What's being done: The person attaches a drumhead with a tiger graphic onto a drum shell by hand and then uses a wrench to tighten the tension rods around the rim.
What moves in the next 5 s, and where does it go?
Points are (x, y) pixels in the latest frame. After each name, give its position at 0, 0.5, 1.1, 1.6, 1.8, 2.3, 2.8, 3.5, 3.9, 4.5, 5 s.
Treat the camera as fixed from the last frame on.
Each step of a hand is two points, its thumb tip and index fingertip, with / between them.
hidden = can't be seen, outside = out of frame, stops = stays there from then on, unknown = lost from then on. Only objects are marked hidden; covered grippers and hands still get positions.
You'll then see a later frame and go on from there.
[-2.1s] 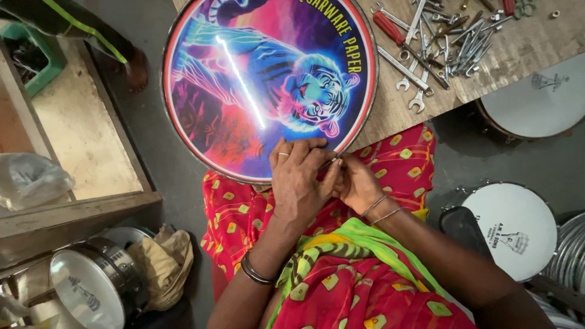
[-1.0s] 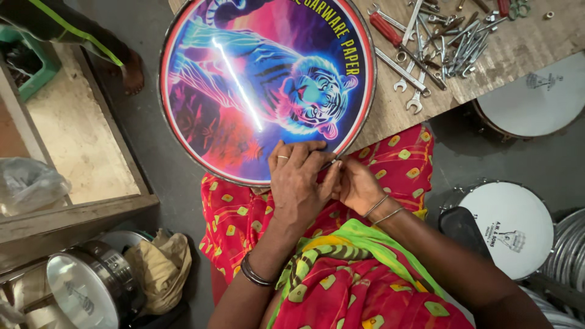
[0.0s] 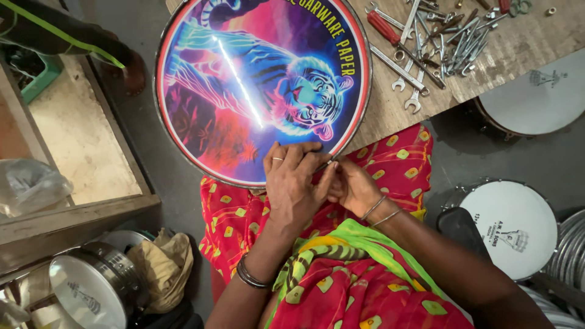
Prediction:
drum with tiger graphic head: (262, 82) (260, 84) (258, 84) (259, 85) (260, 86) (260, 87) (262, 85) (259, 86) (248, 93) (265, 88) (279, 77)
left hand: (332, 165)/(325, 157) (332, 165)/(322, 158) (330, 165)/(322, 156) (331, 163)/(323, 157) (332, 165)/(325, 156) (330, 166)/(324, 157) (332, 165)/(326, 154) (331, 163)/(326, 154) (168, 154)/(133, 140) (182, 150)/(197, 127) (197, 138)/(212, 118)
right hand: (338, 155)/(336, 171) (341, 159)/(332, 164) (334, 156)/(324, 166) (351, 154)/(366, 148) (331, 175)/(347, 158) (348, 149)/(368, 149) (330, 183)/(340, 169) (351, 136)/(359, 132) (353, 143)/(353, 109) (372, 132)/(363, 115) (434, 84)/(433, 74)

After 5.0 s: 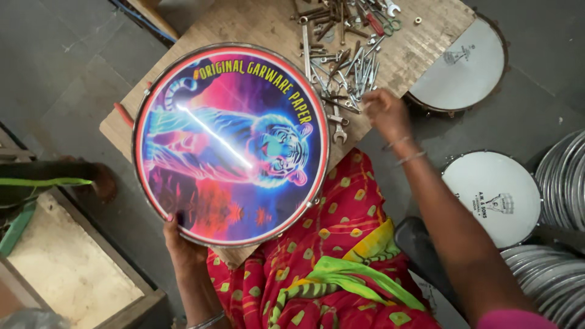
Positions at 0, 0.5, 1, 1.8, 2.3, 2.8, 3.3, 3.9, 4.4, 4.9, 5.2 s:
drum with tiger graphic head: (230, 144) (225, 154) (207, 156) (237, 116) (231, 127) (231, 129) (233, 131) (231, 123) (233, 115) stops
silver tension bolt: hidden hidden (361, 72) (325, 171) (295, 190) (298, 187) (291, 187) (282, 186) stops
left hand: (172, 217)/(184, 195) (166, 216)/(180, 195) (159, 219)/(174, 203) (249, 198)/(247, 189) (246, 197)/(231, 184) (268, 213)/(275, 200) (286, 197)/(280, 181) (285, 194)/(279, 185) (284, 189)/(278, 182) (288, 188)/(281, 183) (287, 191)/(279, 186)
right hand: (367, 108)/(363, 100) (378, 82)/(363, 70) (363, 78)/(360, 69) (338, 168)/(332, 164) (304, 192)/(301, 188) (306, 190)/(303, 185) (308, 185)/(306, 181) (383, 82)/(380, 79) (392, 62)/(391, 60) (374, 82)/(372, 82) (328, 173)/(326, 173)

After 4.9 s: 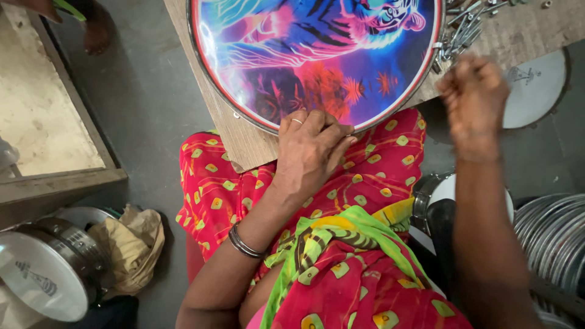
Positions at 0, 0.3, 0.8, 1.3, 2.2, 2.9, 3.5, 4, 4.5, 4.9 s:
drum with tiger graphic head: (315, 18) (312, 23) (306, 25) (304, 29) (304, 27) stops
right hand: (465, 66)/(462, 65) (368, 141)/(365, 140) (346, 140)/(339, 133) (343, 140)/(335, 132) (343, 142)/(326, 135) (343, 137)/(326, 131) (349, 140)/(330, 133) (344, 152)/(354, 153) (357, 135)/(364, 131) (348, 143)/(356, 139)

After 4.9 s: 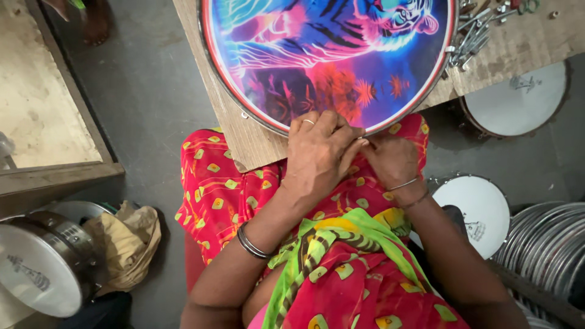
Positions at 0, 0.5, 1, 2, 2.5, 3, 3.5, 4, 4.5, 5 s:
right hand: (359, 143)/(366, 140) (363, 142)/(367, 141) (357, 146)/(352, 145) (360, 145)/(341, 142) (361, 145)/(348, 141) (353, 140)/(348, 148) (358, 148)/(347, 147) (355, 148)/(347, 143) (355, 147)/(350, 145) (350, 145)/(344, 150)

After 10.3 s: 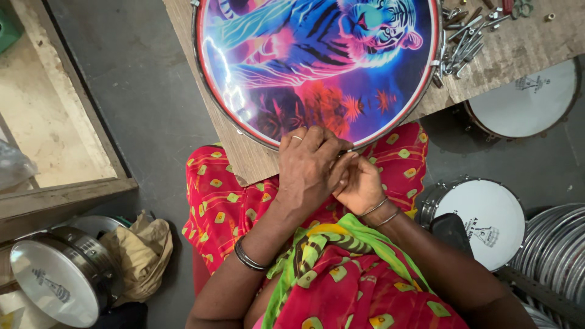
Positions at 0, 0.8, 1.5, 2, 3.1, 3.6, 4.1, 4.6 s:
drum with tiger graphic head: (317, 36) (321, 36) (322, 36) (321, 35) (321, 36) (320, 35) (321, 41) (326, 54)
silver tension bolt: (350, 151) (352, 152) (352, 155) (350, 154) (350, 156) (349, 155) (308, 167) hidden
left hand: (352, 156)/(344, 147) (354, 158)/(347, 147) (354, 161)/(347, 150) (352, 161)/(347, 150) (353, 160)/(344, 151) (354, 160)/(345, 151) (321, 141)/(311, 130) (326, 110)/(294, 80)
right hand: (355, 153)/(349, 155) (352, 153)/(346, 165) (352, 153)/(340, 160) (353, 156)/(341, 157) (353, 155)/(344, 156) (344, 154)/(338, 157) (341, 157)/(340, 160) (326, 164)/(326, 166)

